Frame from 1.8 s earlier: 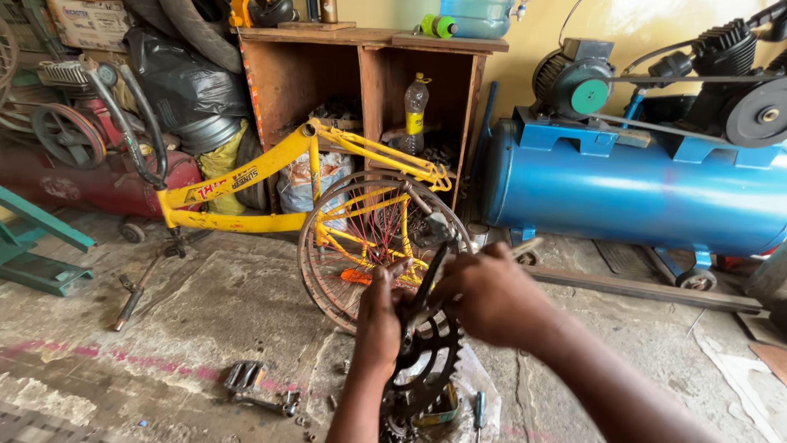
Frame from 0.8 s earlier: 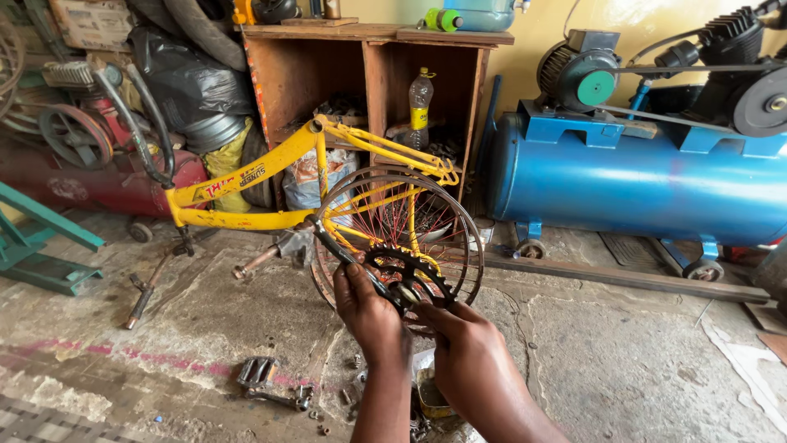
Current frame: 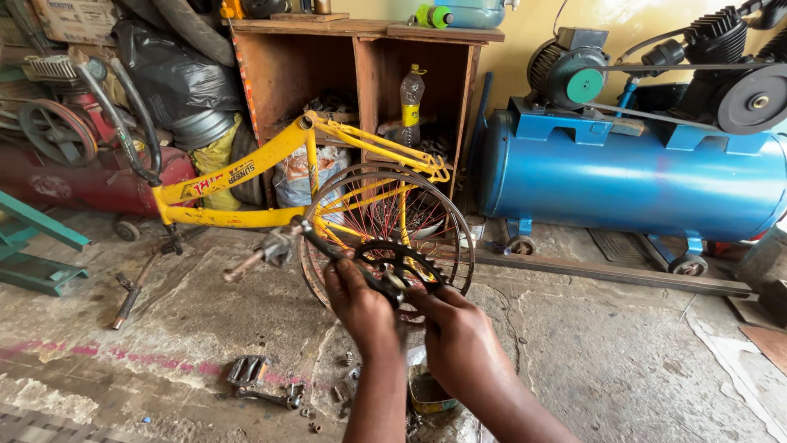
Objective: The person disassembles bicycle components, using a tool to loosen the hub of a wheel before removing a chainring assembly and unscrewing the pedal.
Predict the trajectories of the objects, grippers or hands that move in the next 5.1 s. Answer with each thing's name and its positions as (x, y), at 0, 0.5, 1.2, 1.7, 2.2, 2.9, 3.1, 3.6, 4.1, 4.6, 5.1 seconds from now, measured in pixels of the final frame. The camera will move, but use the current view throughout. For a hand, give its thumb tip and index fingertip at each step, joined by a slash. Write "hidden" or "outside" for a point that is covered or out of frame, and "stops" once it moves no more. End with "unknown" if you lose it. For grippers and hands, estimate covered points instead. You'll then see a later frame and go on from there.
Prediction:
black chainring with crank arm and pedal: (393, 283) (363, 288) (402, 301) (404, 304) (426, 333) (431, 336) (426, 338) (426, 339) (429, 342) (400, 315) (402, 297)
dirty toothbrush: (414, 294) (425, 313) (445, 264) (431, 253) (431, 188) (443, 204) (450, 206) (444, 237) (478, 273) (423, 313) (476, 304)
left hand: (340, 263)/(353, 257) (308, 265)/(325, 258) (346, 237)/(367, 228) (350, 237)/(371, 226) (354, 239)/(373, 227) (361, 256)/(382, 243) (364, 261)/(385, 247) (374, 269)/(397, 253) (385, 265)/(408, 248) (348, 256)/(366, 235) (334, 266)/(330, 253)
right hand: (436, 320)/(407, 290) (449, 341)/(428, 311) (455, 279)/(441, 253) (441, 273)/(428, 249) (445, 197)/(427, 186) (457, 216)/(441, 204) (464, 220)/(447, 206) (464, 250)/(448, 239) (482, 286)/(465, 278) (449, 326)/(429, 317) (450, 325)/(451, 293)

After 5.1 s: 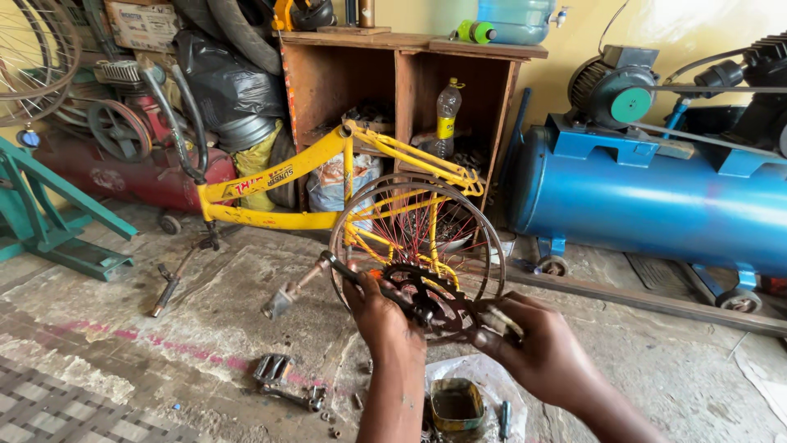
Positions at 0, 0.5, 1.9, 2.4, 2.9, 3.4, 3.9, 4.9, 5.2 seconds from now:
black chainring with crank arm and pedal: (427, 308) (452, 287) (451, 260) (444, 258) (445, 261) (443, 264) (403, 324) (430, 404) (430, 404)
dirty toothbrush: (502, 319) (546, 298) (488, 269) (491, 268) (482, 264) (480, 268) (506, 282) (496, 302) (493, 341)
left hand: (361, 272)/(357, 259) (406, 250)/(407, 249) (430, 260)/(422, 242) (425, 257)/(419, 242) (426, 258)/(419, 244) (423, 262)/(406, 247) (387, 301)/(375, 295) (384, 414)/(381, 412) (332, 394)/(308, 396)
right hand: (475, 339)/(476, 306) (516, 297)/(502, 303) (505, 291)/(496, 279) (495, 281)/(490, 259) (503, 269)/(493, 261) (516, 274)/(494, 263) (521, 290)/(518, 290) (507, 303)/(509, 301) (512, 342)/(504, 342)

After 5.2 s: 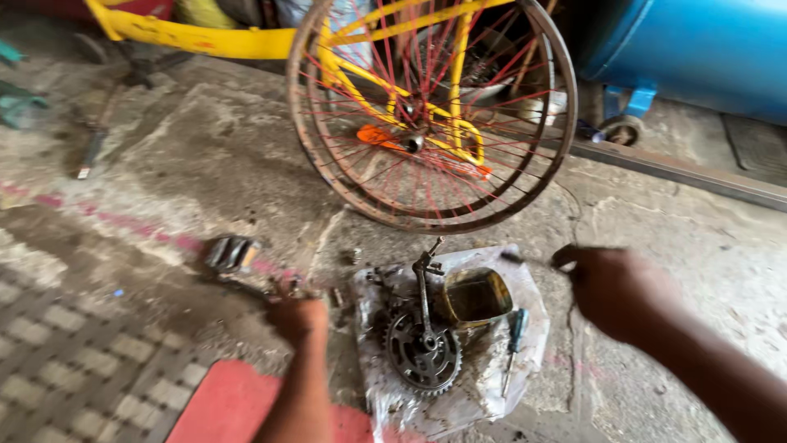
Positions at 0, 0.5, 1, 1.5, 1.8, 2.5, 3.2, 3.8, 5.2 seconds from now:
dirty toothbrush: (541, 262) (501, 287) (500, 259) (697, 148) outside outside outside outside outside
crank arm with pedal: (241, 268) (236, 273) (226, 259) (338, 90) (607, 26) hidden hidden hidden hidden
left hand: (312, 290)/(283, 290) (280, 306)/(265, 302) (220, 283)/(217, 282) (332, 162)/(314, 146) (467, 166)/(475, 177) (645, 231)/(609, 226) (658, 194)/(637, 201) (710, 188)/(635, 186) (584, 109)/(628, 93)
right hand: (575, 271)/(558, 265) (512, 291)/(494, 286) (517, 258)/(507, 254) (722, 199)/(723, 165) outside outside outside outside outside

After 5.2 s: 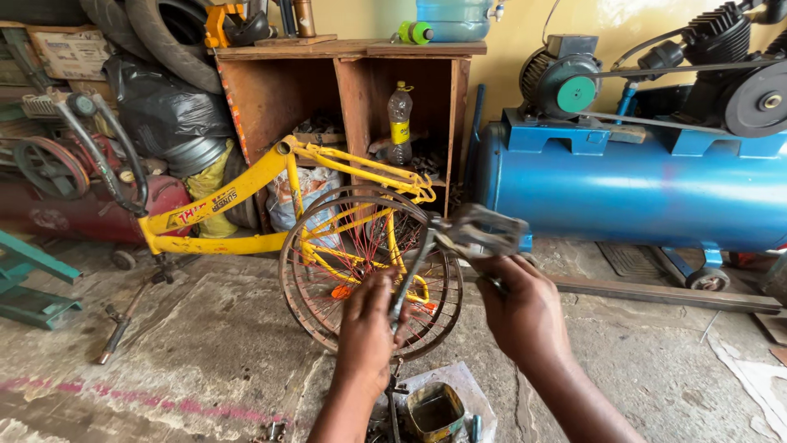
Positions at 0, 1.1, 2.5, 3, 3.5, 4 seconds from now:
dirty toothbrush: (470, 258) (466, 257) (435, 295) (419, 308) (408, 332) (411, 330)
crank arm with pedal: (440, 242) (432, 232) (397, 237) (390, 229) (362, 230) (407, 231)
left hand: (380, 280)/(397, 273) (389, 288)/(421, 275) (350, 276)/(399, 277) (340, 270)/(386, 265) (325, 266)/(369, 252) (388, 280)/(388, 258)
right hand: (476, 285)/(468, 273) (472, 281)/(465, 271) (452, 313)/(438, 302) (439, 327)/(430, 318) (436, 343)/(424, 333) (436, 347)/(419, 334)

